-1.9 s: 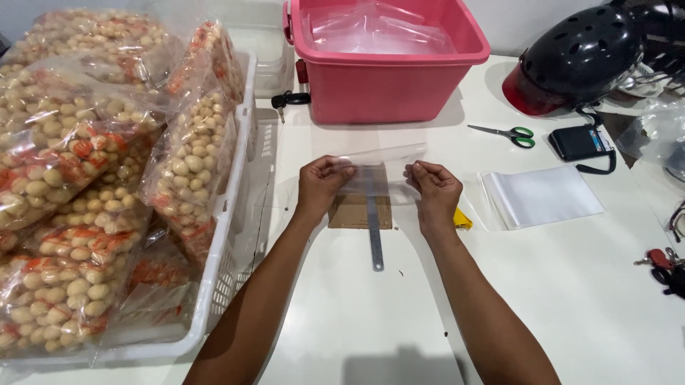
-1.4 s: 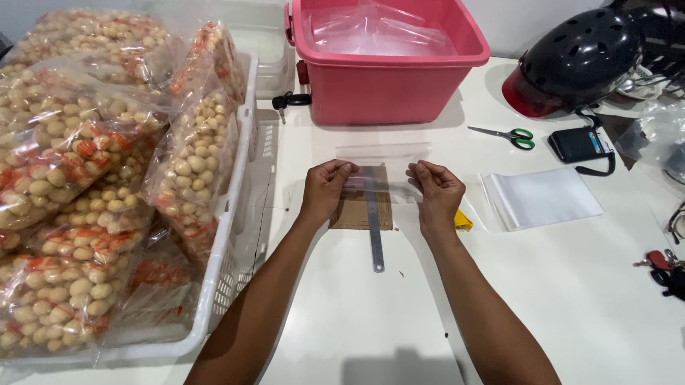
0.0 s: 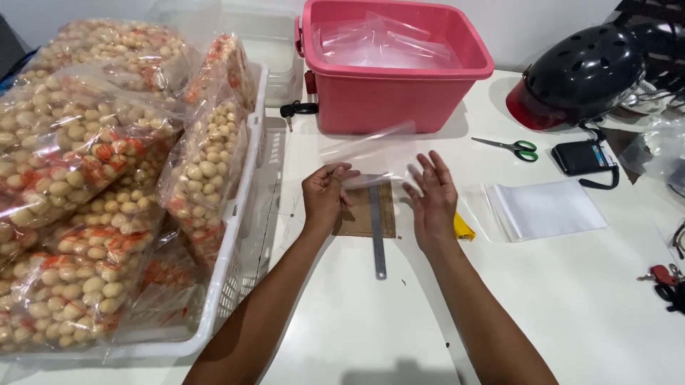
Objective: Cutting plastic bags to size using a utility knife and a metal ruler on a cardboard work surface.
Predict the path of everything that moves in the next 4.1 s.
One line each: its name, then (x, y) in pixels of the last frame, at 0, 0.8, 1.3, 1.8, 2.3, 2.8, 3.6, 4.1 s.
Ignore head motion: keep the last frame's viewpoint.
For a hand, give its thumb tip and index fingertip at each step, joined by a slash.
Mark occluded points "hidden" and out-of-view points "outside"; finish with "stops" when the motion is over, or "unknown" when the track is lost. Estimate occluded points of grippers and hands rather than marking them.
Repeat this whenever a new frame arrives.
clear plastic bag: (372, 157) (381, 181) (383, 177) (374, 191) (379, 187) (378, 185) (385, 182) (383, 178)
left hand: (341, 167)/(350, 168) (353, 177)/(363, 174) (347, 163)/(352, 159) (373, 185)/(375, 179) (355, 165)/(360, 166) (342, 157)/(346, 158) (362, 172)/(361, 167) (361, 172)/(358, 167)
right hand: (428, 168)/(431, 153) (410, 176)/(408, 177) (407, 174)/(436, 146) (387, 184)/(385, 182) (406, 174)/(408, 173) (398, 187)/(407, 160) (407, 179)/(411, 171) (417, 181)/(416, 168)

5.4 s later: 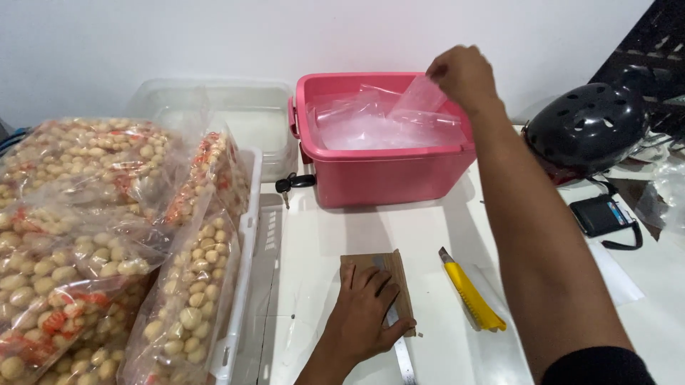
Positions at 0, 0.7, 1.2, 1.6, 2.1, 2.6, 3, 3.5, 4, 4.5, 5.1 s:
clear plastic bag: (417, 105) (440, 109) stops
roll of clear plastic tubing: (612, 276) (612, 276) (612, 276) (612, 276) (564, 301) (560, 305) (560, 301) (585, 286) (589, 289) (588, 333) (588, 333)
metal ruler: (394, 321) (405, 337) (394, 348) (400, 349) (407, 343) (410, 360) (416, 360) (415, 362) (408, 358) (408, 353) outside
yellow utility knife: (471, 292) (471, 292) (465, 286) (461, 286) (437, 290) (421, 299) (486, 295) (544, 295) (539, 280) (537, 318) (537, 318)
left hand: (413, 324)/(396, 293) (391, 305)/(383, 288) (380, 339)/(372, 316) (390, 336)/(381, 308) (392, 340)/(386, 318) (394, 344)/(387, 304) (393, 334)/(384, 309) (387, 332)/(377, 308) (372, 321)/(360, 307) (363, 317)/(346, 312) (345, 302)/(341, 310)
right hand: (439, 75)/(428, 75) (442, 237)/(441, 208) (441, 314)/(441, 281) (445, 298)/(443, 280) (425, 289)/(419, 283) (405, 306)/(397, 293) (459, 294)/(473, 270) (508, 298)/(508, 279) (503, 287)/(501, 270) (469, 299)/(480, 277) outside

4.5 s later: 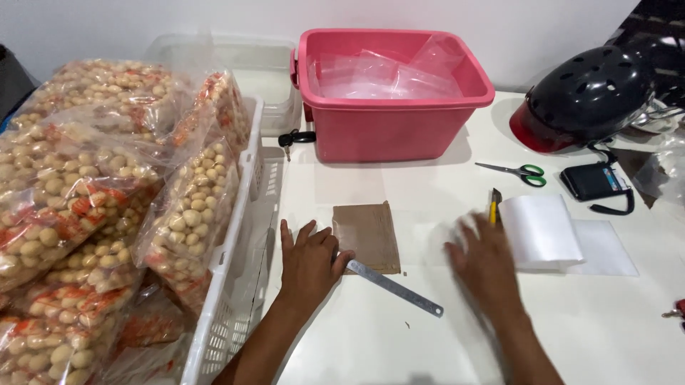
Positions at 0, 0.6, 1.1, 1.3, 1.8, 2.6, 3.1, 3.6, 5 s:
metal ruler: (387, 283) (426, 311) (409, 236) (392, 242) stops
yellow utility knife: (496, 215) (496, 215) (496, 215) (496, 215) (496, 215) (496, 215) (496, 215) (496, 215) (446, 209)
left hand: (351, 253)/(336, 250) (335, 238)/(332, 248) (343, 250)/(342, 236) (353, 249)/(344, 236) (367, 253)/(368, 231) (372, 254)/(366, 227) (365, 252)/(358, 227) (370, 247)/(373, 224) (389, 257)/(383, 223)
right hand: (448, 242)/(461, 223) (449, 324)/(451, 318) (410, 257)/(417, 221) (394, 256)/(399, 228) (389, 259)/(392, 241) (383, 259)/(389, 238) (382, 259)/(389, 238) (382, 258)/(389, 237) (447, 220)/(450, 205)

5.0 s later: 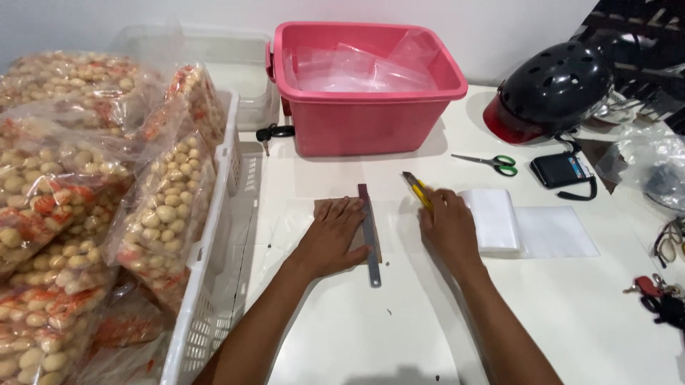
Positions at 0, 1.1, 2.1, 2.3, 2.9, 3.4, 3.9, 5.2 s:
yellow utility knife: (423, 196) (385, 218) (391, 279) (398, 257) (379, 210) (394, 284) (413, 206) (433, 212)
left hand: (371, 246)/(364, 214) (373, 255)/(365, 214) (373, 259)/(364, 208) (374, 257)/(362, 209) (373, 257)/(362, 209) (373, 258)/(362, 207) (370, 257)/(360, 210) (366, 247)/(338, 183)
right hand: (426, 207)/(428, 192) (386, 230)/(382, 203) (411, 288)/(390, 272) (409, 265)/(396, 244) (385, 218)/(377, 202) (413, 299)/(390, 272) (379, 241)/(403, 208) (408, 229)/(424, 216)

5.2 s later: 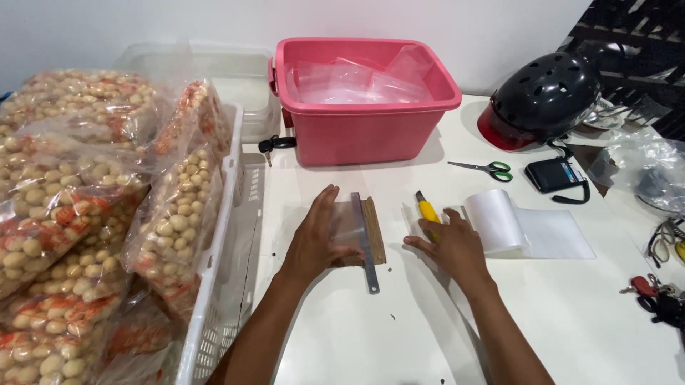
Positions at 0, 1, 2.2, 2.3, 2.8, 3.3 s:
clear plastic bag: (334, 219) (356, 216) (360, 211) (359, 213) stops
left hand: (366, 254)/(338, 192) (322, 210)/(309, 190) (323, 210)/(317, 201) (323, 209)/(314, 199) (326, 211)/(325, 200) (332, 213)/(334, 206)
right hand: (406, 236)/(422, 223) (392, 211)/(387, 207) (394, 212)/(393, 208) stops

